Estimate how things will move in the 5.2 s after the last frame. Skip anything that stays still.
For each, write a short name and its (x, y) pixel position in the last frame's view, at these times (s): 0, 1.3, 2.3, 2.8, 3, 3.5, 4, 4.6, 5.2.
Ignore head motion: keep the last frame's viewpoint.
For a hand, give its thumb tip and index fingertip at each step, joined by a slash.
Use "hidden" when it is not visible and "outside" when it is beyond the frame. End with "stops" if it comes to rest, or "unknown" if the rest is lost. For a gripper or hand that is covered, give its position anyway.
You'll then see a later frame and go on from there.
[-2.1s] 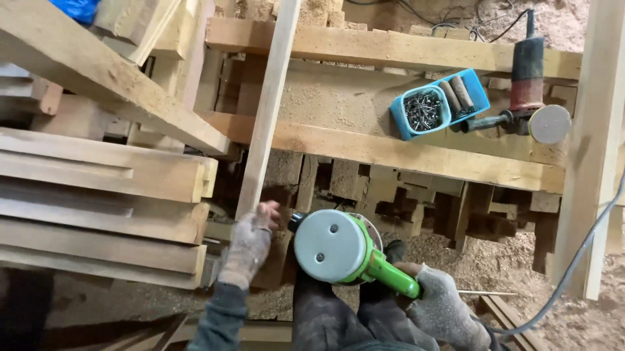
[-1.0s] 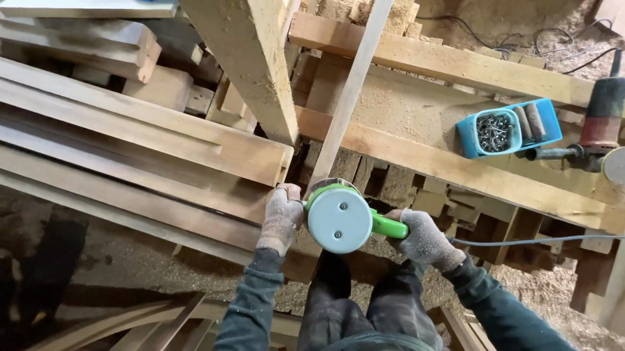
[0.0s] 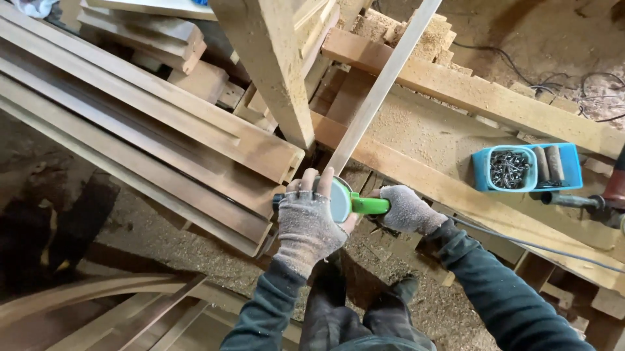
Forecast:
green electric router with grey top: (335, 202) (331, 202) (355, 164) (339, 194) (336, 202) (332, 199) (341, 188) (342, 186) (340, 180)
left hand: (353, 220)/(330, 168) (348, 219)/(323, 173) (370, 176)/(350, 133) (354, 207)/(335, 161) (350, 219)/(329, 174) (273, 213)/(250, 197) (279, 230)/(237, 203) (275, 208)/(260, 196) (278, 200)/(267, 190)
right hand: (372, 219)/(364, 202) (376, 214)/(363, 197) (394, 178)/(382, 163) (381, 208)/(371, 192) (378, 215)/(367, 198) (383, 208)/(371, 195) (389, 205)/(377, 184) (392, 193)/(377, 174) (394, 188)/(375, 172)

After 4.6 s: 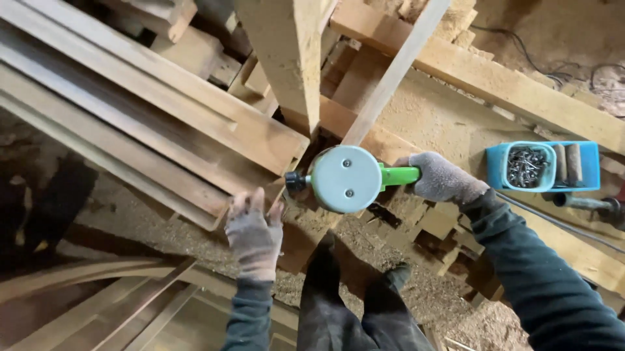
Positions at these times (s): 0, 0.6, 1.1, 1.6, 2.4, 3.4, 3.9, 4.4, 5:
green electric router with grey top: (350, 179) (348, 173) (347, 185) (329, 209) (345, 191) (327, 215) (345, 183) (355, 161) (325, 208)
left hand: (275, 201)/(258, 188) (280, 194)/(267, 182) (301, 199)/(288, 190) (287, 218)/(277, 218) (298, 198)/(288, 206) (281, 222)/(275, 227) (305, 198)/(289, 206) (310, 180)/(299, 175) (283, 228)/(272, 216)
right hand: (404, 191)/(389, 168) (408, 185)/(388, 166) (403, 179)/(377, 162) (387, 192)/(357, 180) (399, 174)/(368, 162) (377, 197)/(360, 187) (400, 174)/(376, 157) (413, 165)/(395, 145) (384, 192)/(367, 188)

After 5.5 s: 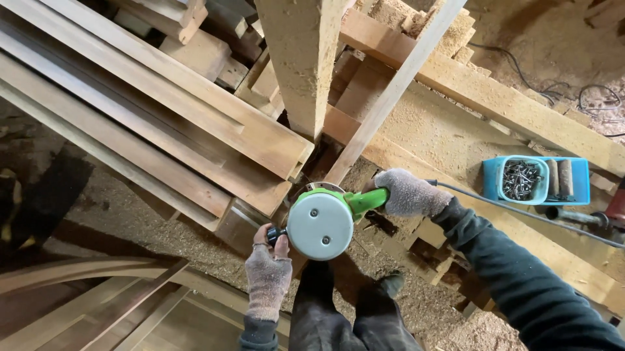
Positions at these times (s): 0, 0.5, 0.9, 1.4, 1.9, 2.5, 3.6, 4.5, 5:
green electric router with grey top: (323, 220) (320, 242) (374, 216) (368, 195) (353, 188) (368, 178) (381, 157) (404, 119) (416, 100)
left hand: (282, 238)/(270, 227) (276, 246)/(269, 237) (337, 183)/(333, 177) (366, 139)/(369, 142) (378, 122)/(359, 124) (390, 197)/(399, 148) (408, 169)/(414, 130) (430, 128)/(443, 88) (443, 107)/(459, 68)
right hand: (380, 205)/(362, 200) (371, 231)/(361, 225) (412, 259)/(406, 240) (374, 253)/(390, 240) (363, 241)/(372, 229) (358, 234)/(366, 218) (369, 219)/(374, 205) (380, 170)/(394, 165) (392, 167)/(404, 151)

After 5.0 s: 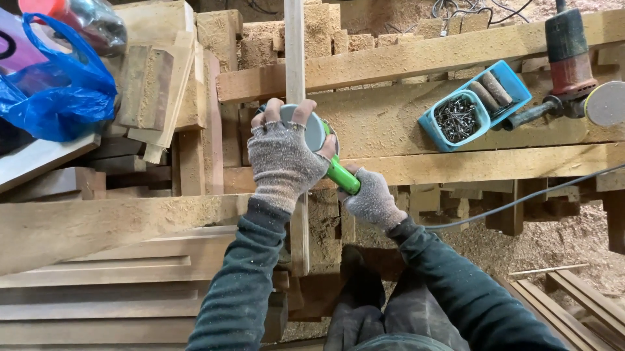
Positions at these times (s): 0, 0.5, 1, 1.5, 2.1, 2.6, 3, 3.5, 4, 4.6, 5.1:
green electric router with grey top: (309, 138) (308, 110) (298, 88) (295, 70) (296, 43) (295, 17) outside outside outside outside outside
left hand: (327, 141)/(313, 105) (327, 114)/(312, 76) (306, 63)/(285, 41) (293, 129)/(280, 125) (302, 123)/(288, 129) (301, 125)/(285, 132) (302, 126)/(288, 134) (302, 93)/(276, 96) (306, 74)/(288, 86) (307, 73)/(291, 87) (308, 78)/(291, 88)
right hand: (336, 194)/(337, 174) (332, 170)/(338, 149) (328, 145)/(336, 129) (328, 124)/(333, 107) (333, 96)/(331, 82) (332, 72)/(331, 60) (331, 54)/(329, 42) (326, 31)/(328, 20) outside outside outside

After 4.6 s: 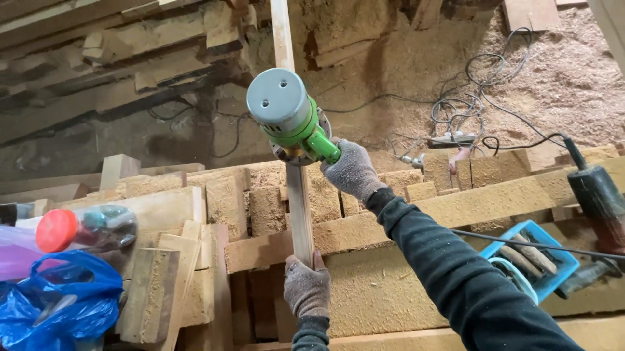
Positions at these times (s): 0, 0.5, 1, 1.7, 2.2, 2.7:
green electric router with grey top: (288, 113) (286, 93) (285, 71) (283, 45) (281, 21) (283, 56)
right hand: (326, 163)/(327, 154) (322, 140)/(323, 130) (320, 114)/(321, 108) (312, 88)/(318, 81) (309, 60)/(309, 56) (310, 100)/(313, 97)

